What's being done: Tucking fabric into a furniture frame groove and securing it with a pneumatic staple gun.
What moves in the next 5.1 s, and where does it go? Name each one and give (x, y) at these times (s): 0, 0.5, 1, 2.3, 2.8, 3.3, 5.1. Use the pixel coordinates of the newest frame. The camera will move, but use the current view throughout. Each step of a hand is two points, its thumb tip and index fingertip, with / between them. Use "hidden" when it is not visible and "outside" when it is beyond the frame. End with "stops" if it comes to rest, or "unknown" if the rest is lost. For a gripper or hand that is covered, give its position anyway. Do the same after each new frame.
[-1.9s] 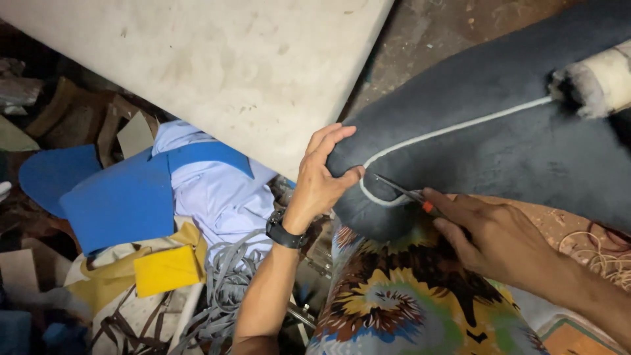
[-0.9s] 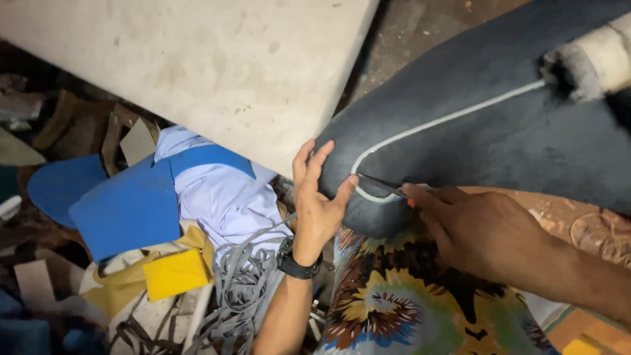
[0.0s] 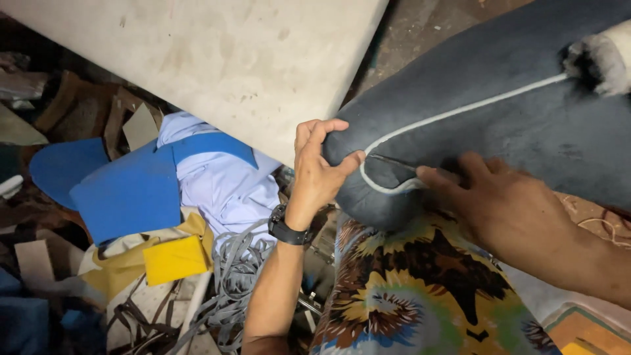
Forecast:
screwdriver with orange and black handle: (419, 173) (409, 170) (384, 174) (406, 174) (424, 183) (425, 186) hidden
left hand: (360, 155)/(348, 127) (355, 155)/(345, 128) (351, 155)/(339, 129) (352, 152)/(345, 141) (354, 150)/(349, 137) (359, 155)/(357, 141) (383, 143)/(368, 135)
right hand: (460, 207)/(426, 172) (435, 185)/(436, 183) (401, 178)/(437, 193) (415, 203)/(412, 175) (442, 208)/(413, 182) (435, 203)/(413, 174) (630, 219)/(620, 185)

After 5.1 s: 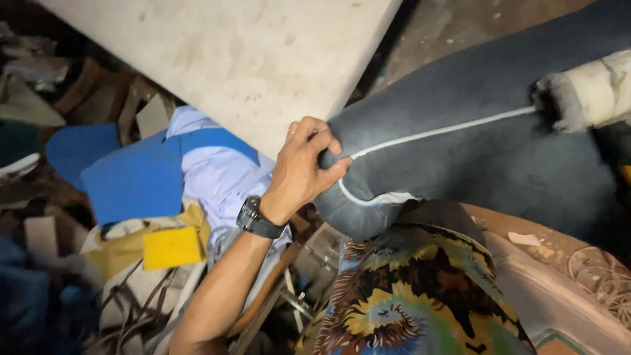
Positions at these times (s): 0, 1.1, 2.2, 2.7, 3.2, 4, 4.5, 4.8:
left hand: (349, 162)/(335, 153) (333, 157)/(328, 154) (332, 157)/(326, 155) (333, 157)/(327, 155) (333, 157)/(330, 151) (329, 156)/(327, 154) (334, 162)/(328, 154) (329, 160)/(327, 155)
right hand: (553, 256)/(546, 224) (379, 229)/(371, 205) (371, 220)/(364, 207) (372, 219)/(366, 202) (381, 228)/(372, 202) (378, 228)/(372, 203) (393, 245)/(383, 205) (397, 238)/(380, 199)

